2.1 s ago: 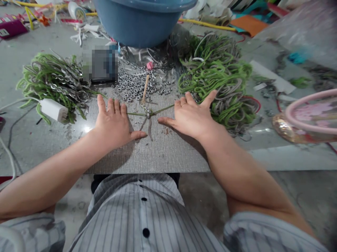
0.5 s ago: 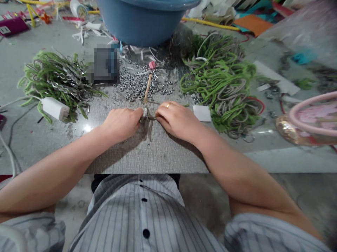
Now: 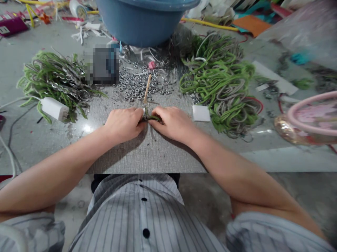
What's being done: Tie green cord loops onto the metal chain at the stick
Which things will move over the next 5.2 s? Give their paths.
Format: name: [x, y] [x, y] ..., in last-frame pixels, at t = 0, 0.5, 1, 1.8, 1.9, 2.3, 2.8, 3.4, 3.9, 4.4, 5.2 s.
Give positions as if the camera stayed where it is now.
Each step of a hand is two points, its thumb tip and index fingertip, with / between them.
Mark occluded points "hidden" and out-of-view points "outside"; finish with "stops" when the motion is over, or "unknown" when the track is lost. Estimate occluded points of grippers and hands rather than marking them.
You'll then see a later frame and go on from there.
left hand: [143, 123]/[137, 121] [136, 122]/[139, 119] [137, 121]/[139, 121] [142, 123]/[139, 119] [141, 122]/[138, 120] [135, 127]/[136, 131] [139, 117]/[137, 118] [142, 123]/[138, 119] [137, 125]/[137, 128] [135, 118]/[138, 119] [132, 108]/[136, 109]
right hand: [150, 121]/[151, 119] [156, 130]/[159, 134] [150, 120]/[151, 119] [150, 123]/[151, 118] [151, 122]/[152, 120] [157, 128]/[161, 131] [151, 120]/[152, 119] [150, 122]/[151, 118] [155, 127]/[156, 130] [153, 120]/[146, 117] [159, 103]/[156, 103]

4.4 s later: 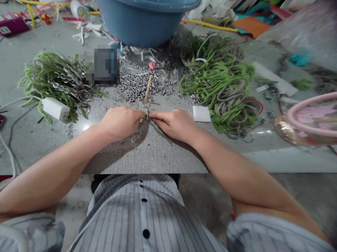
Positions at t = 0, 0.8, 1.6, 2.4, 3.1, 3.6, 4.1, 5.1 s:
green cord with metal chain: [147, 116] [147, 116] [147, 115] [146, 116] [146, 117] [147, 117] [150, 118] [154, 110]
left hand: [136, 119]/[139, 119] [133, 108]/[136, 110] [133, 110]/[139, 111] [136, 115]/[139, 121] [138, 119]/[142, 125] [133, 114]/[140, 118] [129, 109]/[137, 110] [150, 119]/[150, 122]
right hand: [154, 120]/[147, 118] [160, 103]/[156, 103] [166, 102]/[161, 106] [146, 120]/[151, 122] [141, 128]/[148, 129] [149, 117]/[155, 122] [183, 120]/[177, 117] [159, 110]/[162, 104]

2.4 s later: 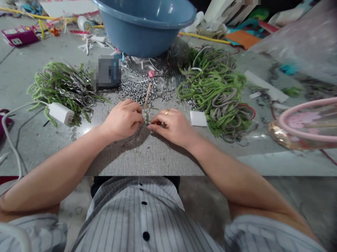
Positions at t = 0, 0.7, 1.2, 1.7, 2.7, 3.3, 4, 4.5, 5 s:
green cord with metal chain: [146, 120] [147, 122] [147, 121] [150, 122] [154, 115] [151, 118] [151, 120] [149, 124] [149, 124]
left hand: [137, 119]/[140, 125] [139, 123]/[142, 128] [134, 118]/[141, 123] [131, 114]/[138, 114] [151, 123]/[150, 126] [148, 122]/[148, 126] [150, 123]/[147, 128] [141, 129]/[142, 130] [139, 129]/[139, 130]
right hand: [146, 124]/[151, 126] [141, 132]/[149, 132] [150, 121]/[155, 126] [181, 124]/[176, 121] [159, 115]/[162, 109] [153, 123]/[150, 123] [153, 125]/[152, 127] [153, 129]/[152, 131] [154, 128]/[155, 132]

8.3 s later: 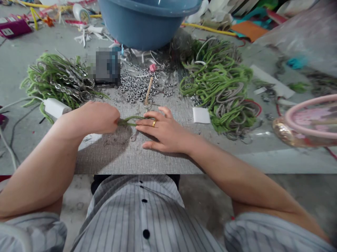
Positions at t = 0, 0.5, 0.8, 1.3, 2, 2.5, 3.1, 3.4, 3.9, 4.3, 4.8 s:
green cord with metal chain: [134, 120] [142, 115] [147, 117] [149, 118] [153, 123] [151, 122] stops
left hand: [112, 123]/[106, 128] [138, 105]/[138, 112] [143, 104]/[143, 113] [144, 107]/[146, 98] [148, 118]/[149, 123] [147, 120]/[147, 124] [142, 125]/[145, 129] stops
right hand: [141, 145]/[135, 129] [142, 138]/[141, 128] [147, 124]/[151, 116] [153, 113]/[152, 118] [154, 116]/[155, 123] [152, 120]/[154, 124] [147, 130]/[150, 125] [149, 129]/[149, 127] [147, 130]/[148, 127] [151, 127]/[153, 129] [151, 127]/[152, 130]

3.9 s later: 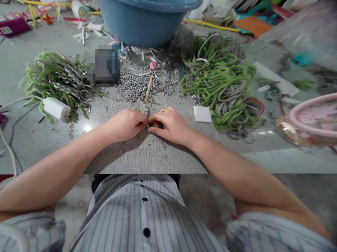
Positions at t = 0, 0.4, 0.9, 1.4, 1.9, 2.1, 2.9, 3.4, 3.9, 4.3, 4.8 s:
right hand: [147, 130]/[148, 126] [151, 126]/[153, 128] [151, 127]/[152, 129] [156, 124]/[158, 127] [172, 111]/[171, 114] [173, 111]/[172, 114] [153, 136]/[153, 139] [150, 122]/[149, 123] [149, 130]/[146, 127] [151, 125]/[150, 128] [148, 128]/[150, 121]

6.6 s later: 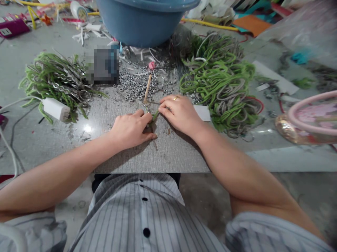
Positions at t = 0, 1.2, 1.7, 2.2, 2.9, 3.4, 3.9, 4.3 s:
left hand: [154, 135]/[146, 123] [143, 112]/[142, 119] [147, 120]/[145, 123] [142, 119]/[144, 122] [144, 126]/[146, 128] [142, 127]/[145, 131] [143, 126]/[144, 129] [145, 128]/[142, 126]
right hand: [159, 108]/[157, 113] [138, 131]/[137, 133] [150, 117]/[149, 119] [146, 121]/[148, 121] [147, 132]/[149, 129] [149, 129]/[149, 126] [148, 134]/[148, 134] [148, 135]/[146, 135]

